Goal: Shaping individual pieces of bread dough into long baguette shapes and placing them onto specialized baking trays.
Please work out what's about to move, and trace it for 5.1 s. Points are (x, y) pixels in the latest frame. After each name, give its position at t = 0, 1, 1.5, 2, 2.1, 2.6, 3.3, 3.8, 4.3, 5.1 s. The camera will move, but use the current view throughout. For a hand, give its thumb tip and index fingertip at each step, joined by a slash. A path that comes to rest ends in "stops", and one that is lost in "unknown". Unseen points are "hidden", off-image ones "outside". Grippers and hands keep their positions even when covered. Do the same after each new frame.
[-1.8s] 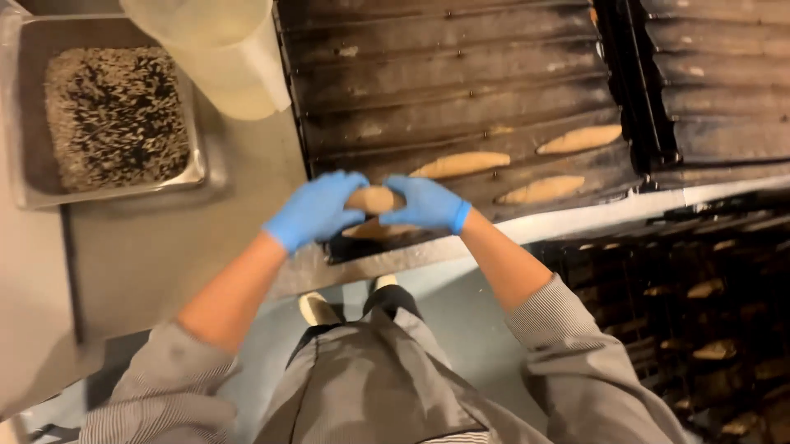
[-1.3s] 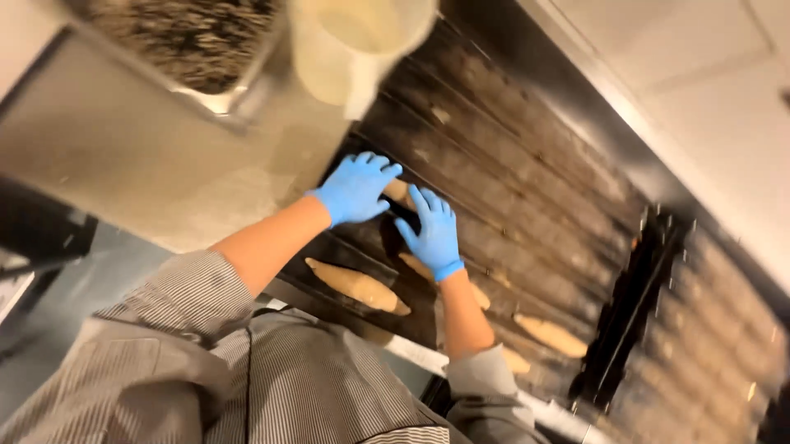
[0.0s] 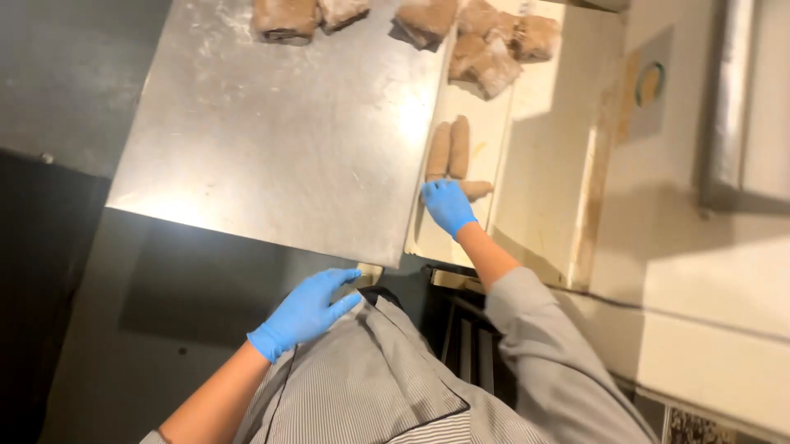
tapered dough roll: (464, 190) (324, 118) (328, 133) (316, 160) (316, 167) (321, 165) (339, 166) (366, 173) outside outside
left hand: (358, 299)/(355, 273) (312, 154)/(309, 140) (313, 159)/(313, 152) (318, 205)/(328, 179) (315, 223)/(323, 192) (307, 224)/(325, 205) (304, 223)/(334, 190) (343, 184)/(357, 161) outside outside
right hand: (435, 194)/(429, 184) (365, 147)/(372, 149) (371, 170)/(373, 171) (325, 201)/(346, 176) (322, 221)/(345, 191) (327, 209)/(346, 179) (341, 214)/(354, 174) (449, 309)/(477, 300) outside outside

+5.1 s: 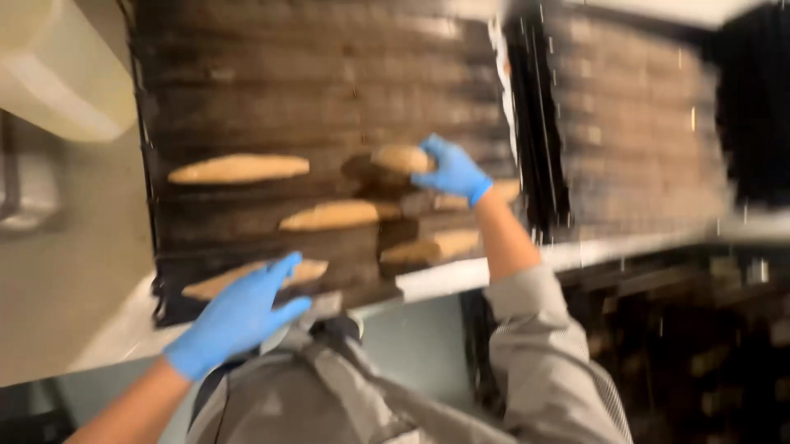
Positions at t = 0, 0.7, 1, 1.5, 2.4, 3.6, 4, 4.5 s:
left hand: (304, 306)/(296, 258) outside outside outside outside outside outside outside
right hand: (415, 178)/(419, 154) (158, 309)/(136, 297) outside outside outside outside outside outside

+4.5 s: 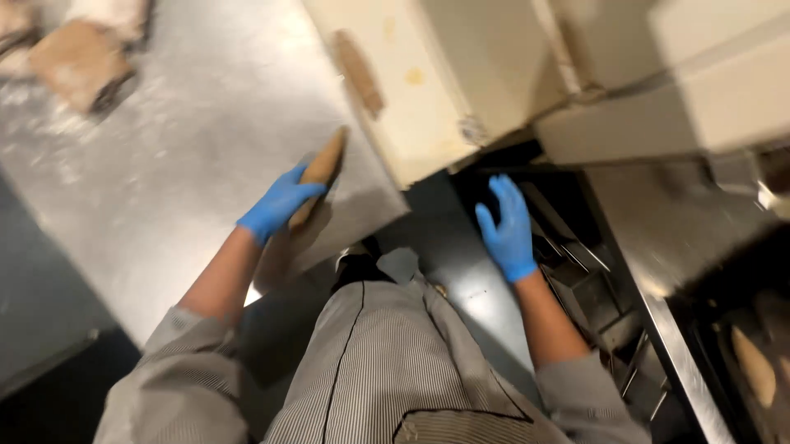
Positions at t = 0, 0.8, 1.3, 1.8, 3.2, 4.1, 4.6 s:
tapered dough roll: (317, 175) (741, 398) outside hidden hidden hidden hidden
tapered dough roll: (358, 73) (358, 73) (358, 73) (358, 73) (356, 70) (290, 170) (264, 128)
left hand: (321, 187)/(321, 170) (775, 432)/(785, 398) outside (786, 391)/(753, 344) (316, 278)/(300, 253) (260, 182)/(249, 174) (258, 137)/(235, 109)
right hand: (480, 208)/(495, 182) outside/(775, 396) outside outside (337, 74)/(348, 71) (306, 157)/(313, 146) (254, 116)/(256, 96)

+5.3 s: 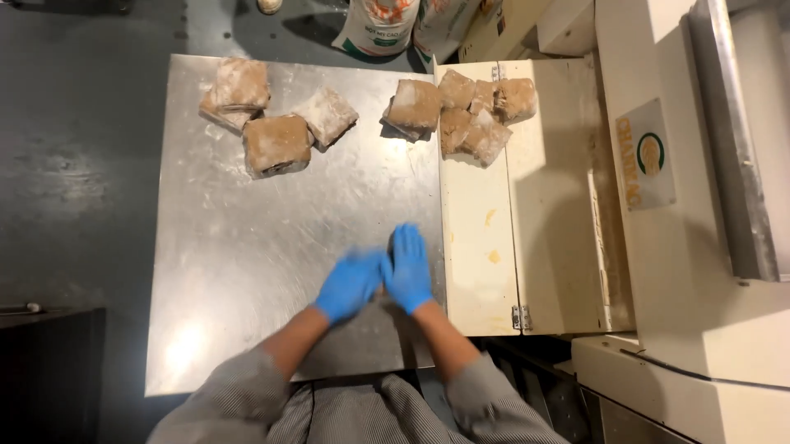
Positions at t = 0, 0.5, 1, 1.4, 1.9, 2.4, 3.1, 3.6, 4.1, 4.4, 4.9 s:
tapered dough roll: (380, 291) (384, 281) (400, 285) (439, 336) outside outside outside hidden hidden hidden hidden
cream hinged machine tray flap: (476, 203) (476, 203) (476, 203) (476, 203) (476, 203) (476, 203) (476, 203) (476, 203) (476, 203) (476, 203) (490, 216)
stainless steel table: (300, 216) (300, 216) (300, 216) (300, 216) (300, 216) (300, 216) (300, 216) (300, 216) (300, 216) (300, 216) (317, 227)
left hand: (382, 277)/(380, 265) (369, 310)/(373, 251) (370, 313)/(379, 257) (397, 319)/(404, 289) outside outside outside outside outside outside (209, 321)/(203, 307)
right hand: (382, 257)/(399, 229) (392, 283)/(417, 245) (401, 283)/(428, 249) (520, 420)/(547, 403) outside outside outside outside outside (489, 357)/(475, 361) (492, 329)/(477, 323)

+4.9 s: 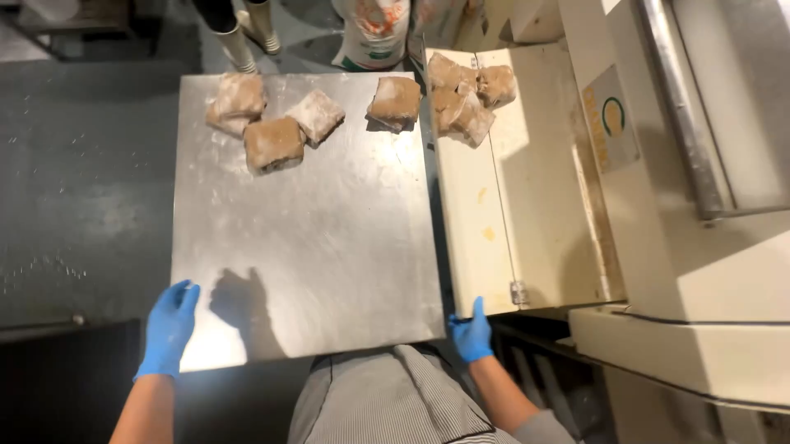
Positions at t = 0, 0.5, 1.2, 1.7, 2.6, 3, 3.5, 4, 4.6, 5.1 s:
brown dough piece: (395, 99) (395, 99) (395, 99) (428, 85) (386, 225) (422, 207) (504, 373) (530, 351) (601, 294) (521, 274)
floury square dough piece: (390, 125) (390, 125) (390, 125) (415, 91) (372, 221) (337, 195) (359, 212) stops
cream hinged machine tray flap: (469, 185) (482, 174) (490, 182) (477, 181) (450, 181) stops
stainless steel table: (306, 210) (307, 209) (328, 172) stops
left hand: (200, 287)/(196, 278) (196, 213)/(189, 234) (418, 108)/(399, 85) (435, 95)/(411, 91) (370, 212)/(366, 215) (379, 183)/(366, 160) (451, 277)/(455, 288) (565, 330)/(578, 309) (588, 312)/(591, 279) (530, 266)/(522, 253)
right hand: (480, 296)/(466, 293) (498, 316)/(498, 325) (504, 324)/(504, 335) (497, 324)/(493, 334) (386, 222)/(395, 212) (425, 213)/(443, 206) (640, 442)/(576, 392) (527, 328)/(546, 312) (673, 300)/(647, 267) (533, 285)/(571, 261)

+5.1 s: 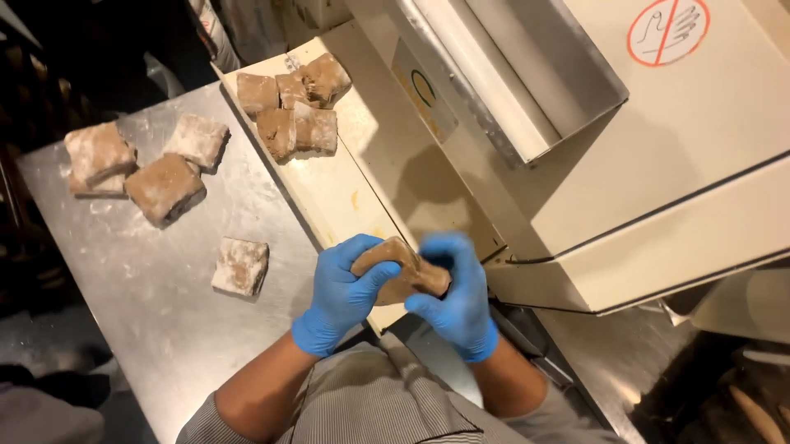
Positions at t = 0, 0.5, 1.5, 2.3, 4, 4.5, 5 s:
brown dough piece: (400, 270) (529, 16) hidden hidden (331, 184) (331, 184) hidden
floury square dough piece: (241, 266) (243, 255) (340, 251) (350, 389) (445, 80) hidden hidden
square brown dough piece: (165, 187) (165, 187) (165, 187) (165, 187) (165, 187) (174, 177) (179, 203)
left hand: (398, 266)/(390, 253) (243, 251)/(198, 247) (314, 231)/(319, 223) (349, 345)/(318, 273) (228, 188)/(202, 173) (172, 186)/(157, 181) (201, 207)/(177, 192)
right hand: (407, 283)/(432, 242) (536, 6)/outside (367, 232)/(366, 216) (397, 348)/(358, 329) (476, 72)/(473, 57) unknown

